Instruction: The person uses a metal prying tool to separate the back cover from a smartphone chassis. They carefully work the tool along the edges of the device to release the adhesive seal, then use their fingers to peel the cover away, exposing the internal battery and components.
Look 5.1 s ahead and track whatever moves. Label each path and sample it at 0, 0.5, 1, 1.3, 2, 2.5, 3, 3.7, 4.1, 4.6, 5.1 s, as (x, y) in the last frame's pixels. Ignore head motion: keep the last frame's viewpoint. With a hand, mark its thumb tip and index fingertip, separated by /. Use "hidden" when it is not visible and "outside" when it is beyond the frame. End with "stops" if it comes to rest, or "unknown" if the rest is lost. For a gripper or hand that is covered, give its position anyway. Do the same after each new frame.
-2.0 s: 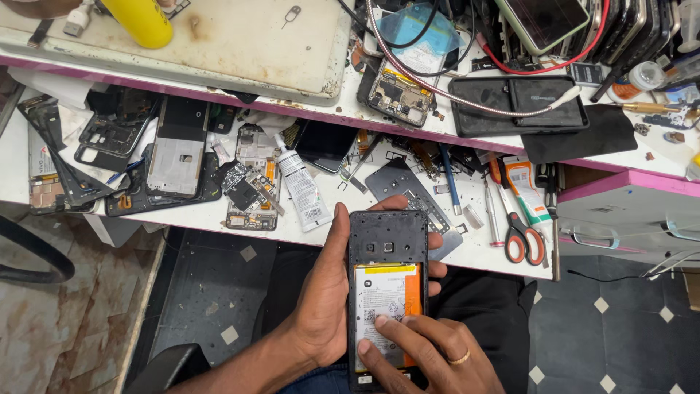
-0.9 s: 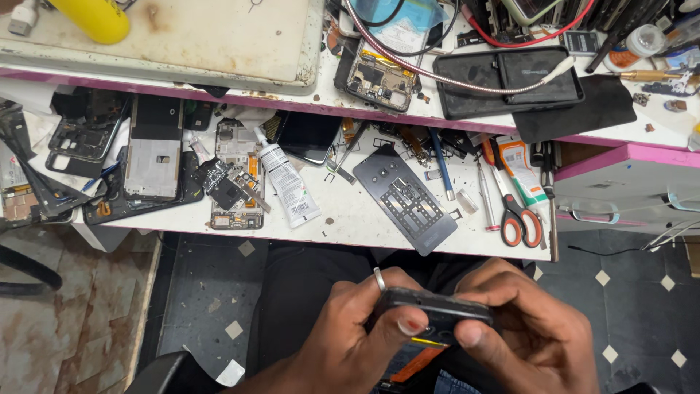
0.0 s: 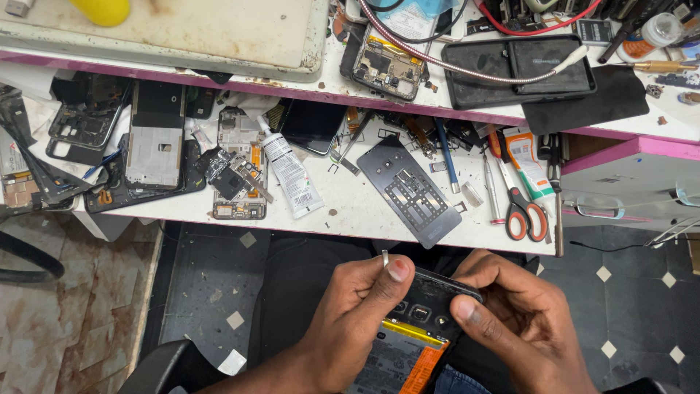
black smartphone with exposed battery: (413, 337) (447, 306) (427, 321) (423, 321) (388, 322) (383, 325) (389, 352) (385, 371) (383, 375) (407, 342) (455, 313)
left hand: (401, 260)/(416, 310) (437, 311)/(455, 297) (418, 284)/(433, 300) (418, 283)/(428, 302) (372, 228)/(397, 262) (372, 232)/(394, 261) (425, 282)/(431, 315) (445, 321)/(444, 327) (430, 325)/(440, 321) (406, 228)/(428, 260) (460, 339)/(466, 289)
right hand: (461, 302)/(458, 305) (480, 309)/(475, 301) (473, 319)/(465, 302) (473, 304)/(465, 304) (427, 323)/(430, 343) (407, 329)/(439, 363) (426, 357)/(424, 297) outside/(398, 360) outside/(400, 365) (429, 359)/(432, 334) (471, 316)/(475, 289)

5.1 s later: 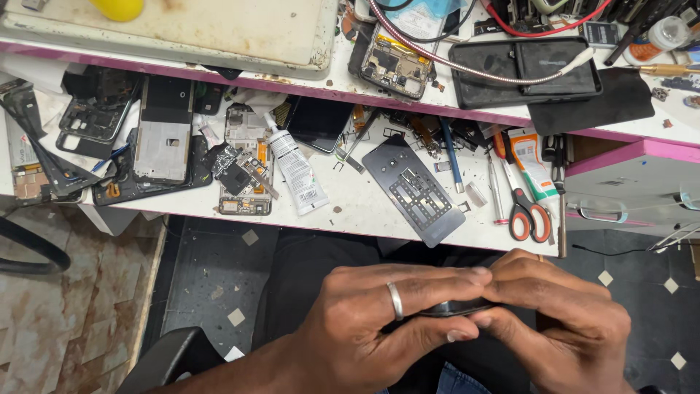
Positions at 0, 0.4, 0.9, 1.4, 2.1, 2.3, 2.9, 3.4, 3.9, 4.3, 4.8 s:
black smartphone with exposed battery: (459, 310) (449, 306) (448, 288) (444, 269) (473, 291) (467, 302) (472, 346) (473, 349) (475, 351) (478, 348) (483, 343)
left hand: (466, 333)/(473, 284) (463, 349)/(462, 276) (457, 306)/(459, 257) (425, 271)/(434, 246) (407, 251)/(429, 249) (442, 295)/(416, 251) (461, 368)/(450, 327) (469, 371)/(449, 330) (480, 380)/(454, 337) (477, 387)/(451, 344) (471, 386)/(459, 328)
right hand: (475, 314)/(479, 287) (473, 314)/(483, 285) (482, 286)/(478, 262) (474, 289)/(487, 263) (493, 251)/(469, 257) (474, 258)/(452, 264) (443, 292)/(427, 309) (441, 305)/(429, 319) (442, 294)/(432, 317) (447, 293)/(433, 317) (456, 292)/(442, 315)

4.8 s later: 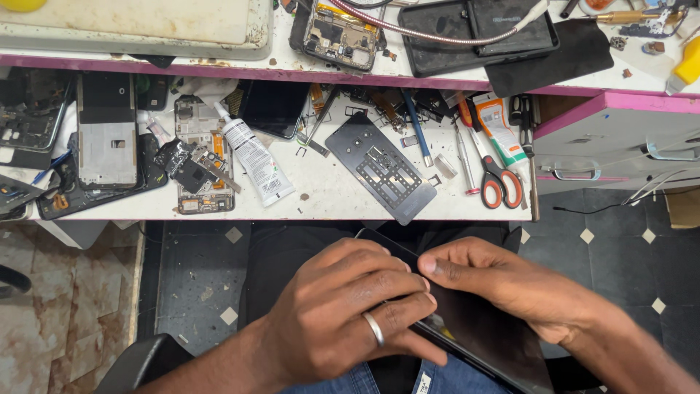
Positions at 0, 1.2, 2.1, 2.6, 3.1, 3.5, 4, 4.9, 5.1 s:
black smartphone with exposed battery: (454, 315) (472, 332) (440, 241) (432, 244) (420, 257) (409, 276) (409, 277) (404, 275) (404, 274)
left hand: (440, 361)/(423, 305) (443, 376)/(424, 321) (396, 272)/(375, 243) (428, 294)/(393, 279) (386, 237)/(341, 172) (386, 241)/(372, 191) (384, 248)/(373, 201) stops
right hand: (426, 266)/(416, 292) (435, 280)/(425, 312) (565, 152)/(425, 227) (458, 236)/(400, 208) (445, 234)/(391, 255) (441, 276)/(382, 282) (438, 273)/(382, 283) (435, 264)/(379, 282) (433, 265)/(378, 282)

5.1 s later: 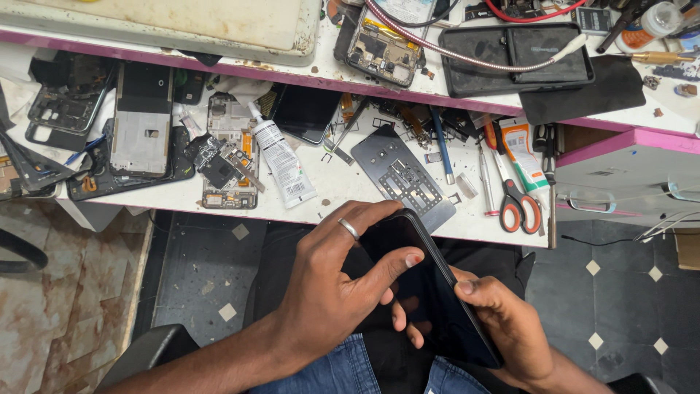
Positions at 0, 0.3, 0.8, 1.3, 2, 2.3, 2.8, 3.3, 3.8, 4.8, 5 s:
black smartphone with exposed battery: (429, 289) (429, 289) (429, 289) (430, 288) (430, 289) (431, 288) (440, 286) (465, 329) (462, 323) (432, 299) (420, 296)
left hand: (414, 258)/(405, 212) (413, 260)/(404, 213) (414, 259)/(403, 211) (412, 260)/(402, 212) (414, 258)/(403, 211) (414, 258)/(401, 209) (427, 301)/(402, 246) (436, 354)/(441, 325) (441, 360)/(431, 317) (411, 243)/(414, 263) (391, 221)/(400, 261)
right hand: (458, 283)/(398, 294) (458, 284)/(396, 294) (458, 282)/(397, 291) (459, 283)/(396, 287) (457, 282)/(395, 287) (461, 283)/(397, 286) (488, 326)/(433, 259) (478, 370)/(448, 283) (497, 364)/(458, 292) (456, 255)/(387, 295) (452, 246)/(376, 285)

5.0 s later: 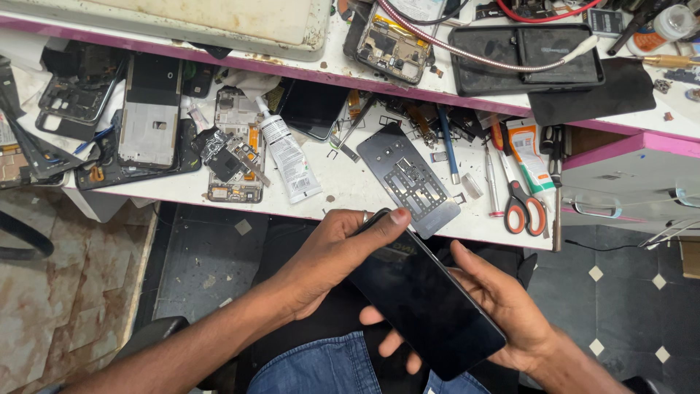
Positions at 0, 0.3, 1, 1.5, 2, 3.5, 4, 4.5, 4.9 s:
black smartphone with exposed battery: (423, 293) (410, 295) (405, 302) (408, 306) (407, 307) (407, 307) (407, 306) (408, 290) (408, 307)
left hand: (397, 217)/(404, 259) (373, 205)/(399, 248) (377, 227)/(380, 278) (382, 227)/(383, 283) (382, 228)/(384, 282) (380, 227)/(386, 279) (382, 226)/(386, 277) (380, 255)/(390, 281) (381, 293)/(392, 302)
right hand: (456, 245)/(379, 281) (442, 248)/(369, 278) (428, 278)/(366, 288) (431, 280)/(368, 294) (431, 278)/(367, 295) (429, 278)/(365, 285) (427, 279)/(365, 285) (439, 306)/(383, 300) (447, 318)/(430, 285)

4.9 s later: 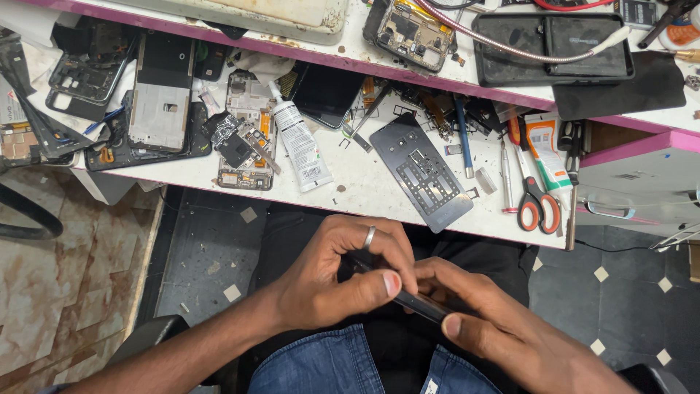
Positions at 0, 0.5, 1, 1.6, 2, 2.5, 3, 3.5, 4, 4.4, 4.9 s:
black smartphone with exposed battery: (418, 301) (423, 313) (417, 311) (412, 294) (409, 291) (410, 292) (413, 284) (408, 276) (361, 264) (365, 258) (376, 255)
left hand: (393, 286)/(404, 295) (385, 316)/(398, 308) (412, 282)/(390, 296) (403, 238)/(396, 275) (401, 236)/(393, 275) (402, 236)/(395, 273) (400, 227)/(389, 274) (358, 196)/(375, 210) (329, 173)/(399, 209) (326, 170)/(400, 203) (330, 166)/(412, 199)
right hand: (456, 312)/(437, 278) (449, 339)/(433, 282) (438, 336)/(406, 279) (427, 301)/(378, 275) (426, 297)/(375, 276) (427, 295)/(377, 272) (429, 286)/(377, 289) (409, 278)/(383, 259) (421, 272)/(418, 245) (493, 180)/(493, 176) (507, 169)/(505, 164)

